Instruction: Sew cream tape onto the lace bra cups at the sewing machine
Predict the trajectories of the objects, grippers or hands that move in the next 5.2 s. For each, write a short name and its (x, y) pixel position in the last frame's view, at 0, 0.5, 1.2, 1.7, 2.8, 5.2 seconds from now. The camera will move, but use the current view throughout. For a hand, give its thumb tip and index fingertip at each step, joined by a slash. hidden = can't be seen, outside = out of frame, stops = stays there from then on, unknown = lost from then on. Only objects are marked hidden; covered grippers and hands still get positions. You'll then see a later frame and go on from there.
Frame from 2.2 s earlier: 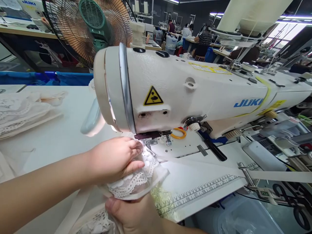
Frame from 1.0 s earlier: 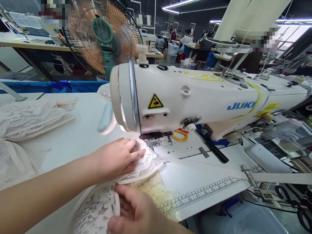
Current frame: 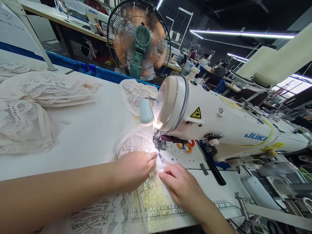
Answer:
cream lace bra: (126, 189) (126, 188) (124, 193) (121, 192) (124, 180) (139, 162)
left hand: (144, 173)/(152, 164) (145, 168)/(147, 172) (138, 173)/(144, 177) (127, 170)/(133, 176) (143, 173)/(149, 155) (141, 165)/(149, 145)
right hand: (170, 181)/(161, 184) (164, 172)/(154, 154) (156, 172)/(154, 152) (159, 170)/(154, 151) (164, 182)/(153, 168) unknown

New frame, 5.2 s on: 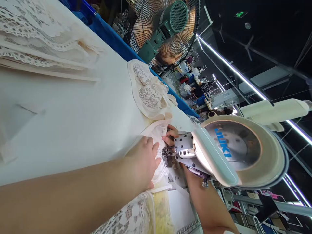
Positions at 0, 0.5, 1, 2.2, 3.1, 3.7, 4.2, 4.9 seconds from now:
cream lace bra: (146, 182) (146, 186) (139, 210) (151, 195) (141, 180) (169, 205) (155, 184) (152, 185)
left hand: (149, 187)/(158, 160) (148, 186)/(158, 160) (145, 210)/(153, 215) (167, 194)/(172, 186) (160, 159)/(155, 158) (185, 181)/(175, 187) (165, 171)/(165, 170) (162, 167)/(156, 167)

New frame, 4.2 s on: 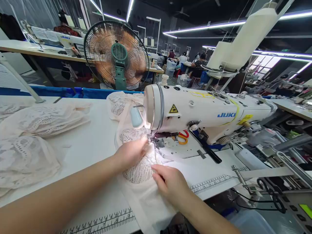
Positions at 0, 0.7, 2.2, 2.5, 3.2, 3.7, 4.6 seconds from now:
cream lace bra: (136, 159) (140, 162) (135, 157) (137, 154) (133, 159) (133, 159) (142, 158)
left hand: (143, 150)/(144, 149) (144, 149)/(145, 152) (137, 133)/(135, 137) unknown
right hand: (155, 174)/(150, 169) (155, 170)/(152, 159) (156, 166)/(152, 160) (156, 165)/(151, 160) (158, 165)/(151, 165) (159, 165)/(155, 169) (158, 164)/(153, 163)

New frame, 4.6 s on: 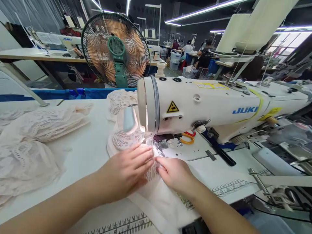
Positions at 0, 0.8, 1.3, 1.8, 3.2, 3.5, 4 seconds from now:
cream lace bra: (142, 162) (145, 160) (146, 157) (144, 151) (143, 146) (143, 143) (140, 142)
left hand: (144, 170)/(152, 159) (146, 177)/(152, 156) (142, 163)/(149, 147) (142, 150)/(144, 137) (153, 171)/(152, 153) (152, 166)/(150, 148) (162, 200)/(167, 191)
right hand: (160, 168)/(155, 166) (168, 167)/(159, 162) (171, 174)/(158, 153) (171, 179)/(155, 151) (181, 173)/(168, 164) (181, 174)/(169, 169) (180, 186)/(174, 190)

